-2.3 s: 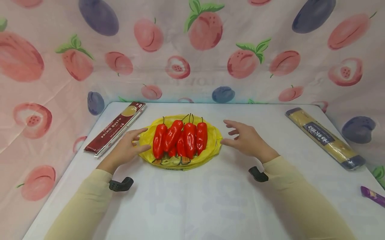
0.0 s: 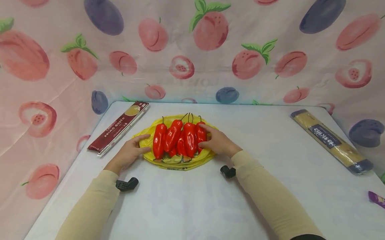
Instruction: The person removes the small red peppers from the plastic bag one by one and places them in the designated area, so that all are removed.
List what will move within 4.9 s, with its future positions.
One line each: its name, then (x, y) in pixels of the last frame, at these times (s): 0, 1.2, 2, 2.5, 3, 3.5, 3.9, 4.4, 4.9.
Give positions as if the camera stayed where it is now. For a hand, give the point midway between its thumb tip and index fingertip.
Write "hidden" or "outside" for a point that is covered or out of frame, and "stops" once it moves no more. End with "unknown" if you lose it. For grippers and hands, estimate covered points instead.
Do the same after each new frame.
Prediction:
red pepper: (202, 135) (207, 129) (231, 121) (254, 127) (271, 131) (285, 136) (294, 138) (297, 140) (297, 139)
right hand: (199, 134) (207, 128) (231, 119) (254, 125) (271, 130) (285, 134) (294, 135) (298, 137) (300, 137)

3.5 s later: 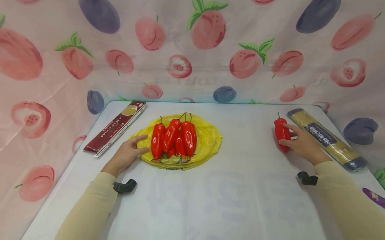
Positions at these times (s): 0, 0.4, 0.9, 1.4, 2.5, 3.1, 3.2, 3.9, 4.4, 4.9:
red pepper: (282, 135) (290, 137) stops
right hand: (282, 133) (291, 134) (294, 136) (296, 136) (255, 122) (226, 124) (222, 125) (199, 129) (189, 130) (185, 132)

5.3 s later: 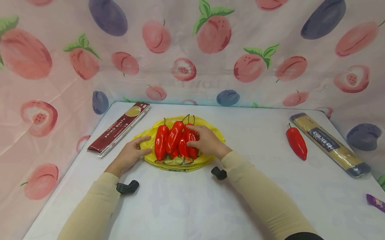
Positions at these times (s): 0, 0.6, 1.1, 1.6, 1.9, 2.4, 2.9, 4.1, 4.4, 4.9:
red pepper: (191, 139) (191, 140) (191, 140) (193, 136) (196, 134) (208, 127) (223, 126) (254, 136) (262, 138) (272, 142)
right hand: (187, 134) (188, 136) (187, 137) (191, 132) (196, 128) (207, 124) (223, 122) (255, 133) (263, 134) (272, 137)

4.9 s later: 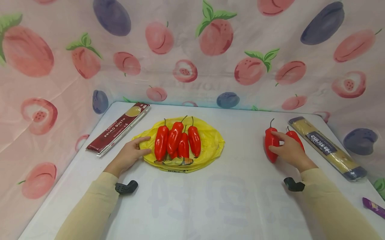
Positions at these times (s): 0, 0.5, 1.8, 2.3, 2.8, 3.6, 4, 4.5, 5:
red pepper: (271, 144) (277, 145) stops
right hand: (272, 140) (278, 140) (280, 142) (283, 139) (283, 128) (239, 127) (222, 129) (204, 133) (195, 134)

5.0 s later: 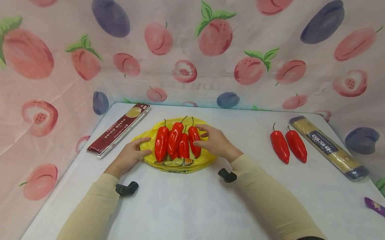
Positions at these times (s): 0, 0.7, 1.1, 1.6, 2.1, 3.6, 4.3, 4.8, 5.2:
red pepper: (175, 139) (175, 139) (175, 139) (175, 139) (174, 139) (179, 134) (194, 132) (210, 130) (229, 131)
right hand: (195, 134) (183, 134) (178, 132) (174, 132) (170, 133) (176, 134) (191, 129) (207, 128) (227, 129)

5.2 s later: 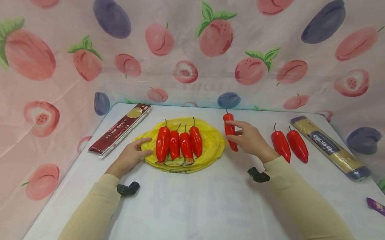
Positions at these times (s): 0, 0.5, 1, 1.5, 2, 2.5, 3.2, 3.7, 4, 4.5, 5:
red pepper: (230, 131) (247, 136) (259, 140) (265, 142) (264, 144) (263, 145) (256, 145) (256, 144) (258, 144) (257, 143) (261, 142)
right hand: (228, 129) (245, 133) (257, 137) (262, 139) (261, 141) (260, 142) (259, 143) (259, 143) (261, 143) (258, 143) (263, 144)

